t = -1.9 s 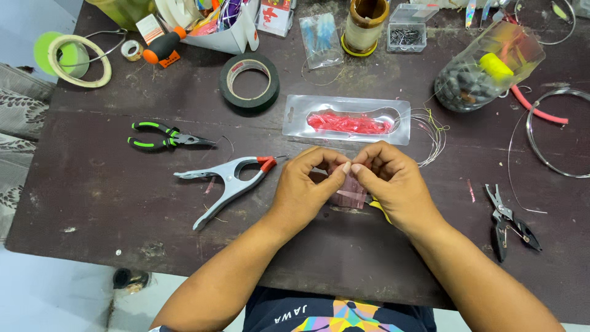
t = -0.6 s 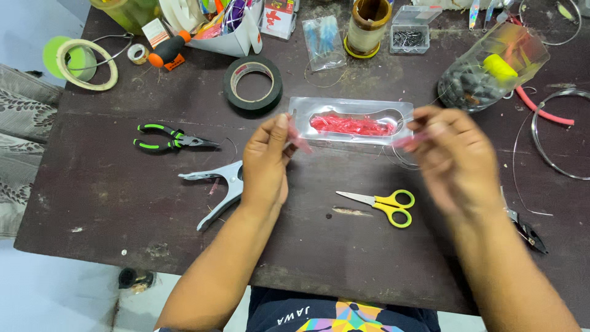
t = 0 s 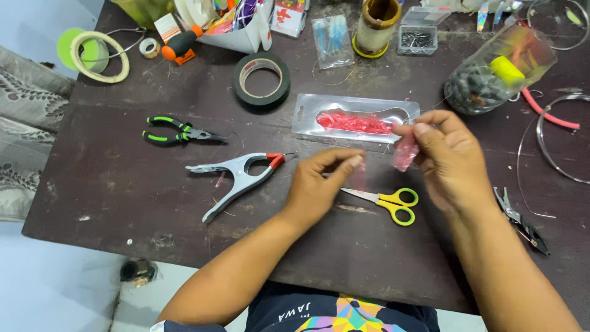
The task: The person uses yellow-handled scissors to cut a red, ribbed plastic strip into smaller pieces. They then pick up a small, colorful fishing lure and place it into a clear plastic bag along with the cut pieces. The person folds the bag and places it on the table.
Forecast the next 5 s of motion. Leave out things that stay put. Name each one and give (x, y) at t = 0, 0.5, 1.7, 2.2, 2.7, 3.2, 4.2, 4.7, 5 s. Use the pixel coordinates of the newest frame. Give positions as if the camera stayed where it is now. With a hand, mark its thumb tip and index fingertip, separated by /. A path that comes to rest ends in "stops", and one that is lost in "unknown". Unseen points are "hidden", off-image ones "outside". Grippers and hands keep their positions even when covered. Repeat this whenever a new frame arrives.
translucent red plastic strip: (358, 173) (348, 161) (326, 143) (327, 137) (310, 121) (331, 135) (388, 163) (391, 165) (386, 179)
translucent red plastic piece: (405, 152) (388, 157) (211, 23) (219, 26) stops
grey spring clamp with orange tips: (237, 174) (237, 174) (237, 174) (237, 174) (237, 174) (237, 174) (263, 202) (267, 193) (278, 185)
left hand: (358, 162)/(364, 155) (344, 144)/(339, 142) (332, 148)/(326, 146) (321, 134)/(318, 136) (294, 114)/(295, 118) (327, 134)/(322, 138) (286, 209)/(259, 174) (292, 198)/(266, 174) (301, 197)/(278, 166)
right hand: (418, 125)/(421, 123) (398, 134)/(399, 133) (211, 5)/(210, 7) outside outside (331, 143)/(327, 138) (390, 167)/(386, 165) (395, 171)/(392, 170) (386, 184)/(381, 182)

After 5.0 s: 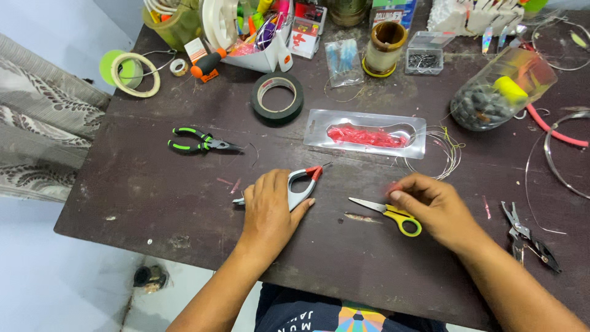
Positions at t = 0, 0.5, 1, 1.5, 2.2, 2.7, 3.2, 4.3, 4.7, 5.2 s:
translucent red plastic strip: (393, 190) (389, 192) (406, 158) (388, 174) (390, 171) (357, 152) (380, 173) (369, 158) stops
grey spring clamp with orange tips: (289, 192) (279, 190) (284, 179) stops
yellow-handled scissors: (390, 211) (390, 211) (390, 211) (390, 211) (390, 211) (384, 211) (410, 182) (417, 182) stops
left hand: (311, 204)/(290, 175) (326, 202)/(307, 161) (377, 155)/(382, 139) (376, 157)/(377, 153) (385, 166)/(389, 166) (351, 135)/(353, 136) (378, 165)/(379, 151) (364, 147)/(364, 147) stops
right hand: (392, 195)/(388, 192) (390, 196)/(386, 194) (413, 156)/(410, 154) (388, 179)/(385, 178) (390, 178)/(389, 178) (388, 215)/(387, 205) (404, 193)/(401, 184) (488, 219)/(487, 198) (489, 211)/(489, 205) (487, 204)/(491, 204)

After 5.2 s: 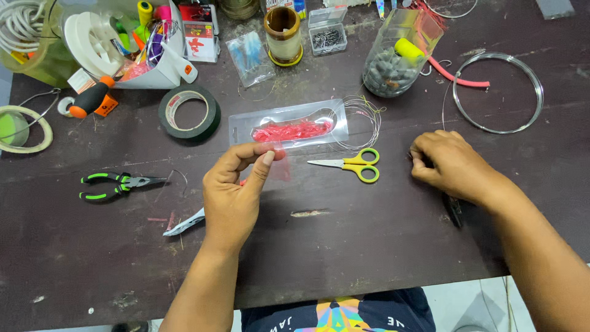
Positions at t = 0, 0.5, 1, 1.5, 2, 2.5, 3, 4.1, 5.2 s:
translucent red plastic strip: (278, 163) (242, 153) (256, 160) (318, 177) (321, 185) (325, 181) (324, 183) (322, 182) (377, 143)
left hand: (270, 154)/(271, 151) (233, 142)/(234, 139) (252, 150)/(254, 145) (312, 175)/(312, 170) (316, 173)/(312, 163) (319, 175)/(316, 166) (315, 171)/(322, 168) (318, 178)/(322, 175) (270, 157)/(274, 158)
right hand: (418, 165)/(421, 164) (315, 125)/(320, 121) (301, 112)/(305, 114) (322, 171)/(321, 168) (328, 166)/(325, 166) (324, 169)/(321, 161) (326, 170)/(327, 169) (324, 177)/(324, 174) (387, 124)/(390, 125)

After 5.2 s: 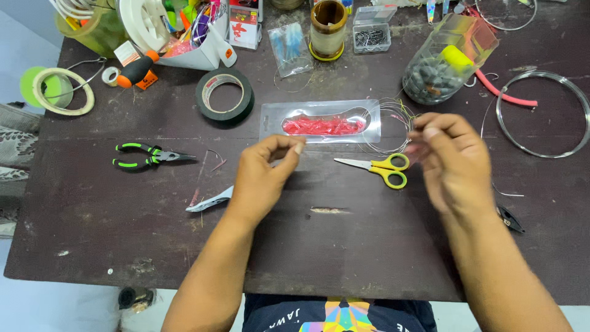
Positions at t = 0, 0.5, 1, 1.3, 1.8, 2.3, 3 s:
translucent red plastic strip: (412, 150) (423, 145) (399, 158) (386, 164) (364, 178) (347, 191) (353, 192)
thin pink plastic sliver: (305, 145) (308, 153) (311, 160) stops
left hand: (301, 149)/(305, 151) (321, 161)/(315, 164) (329, 162)/(327, 166) (326, 148)/(337, 145) (360, 216)/(361, 211) (343, 186)/(344, 173) (349, 188)/(350, 185)
right hand: (425, 132)/(428, 133) (432, 130)/(436, 130) (401, 142)/(405, 143) (388, 149)/(391, 147) (368, 165)/(369, 165) (354, 178)/(355, 178) (353, 181)/(354, 182)

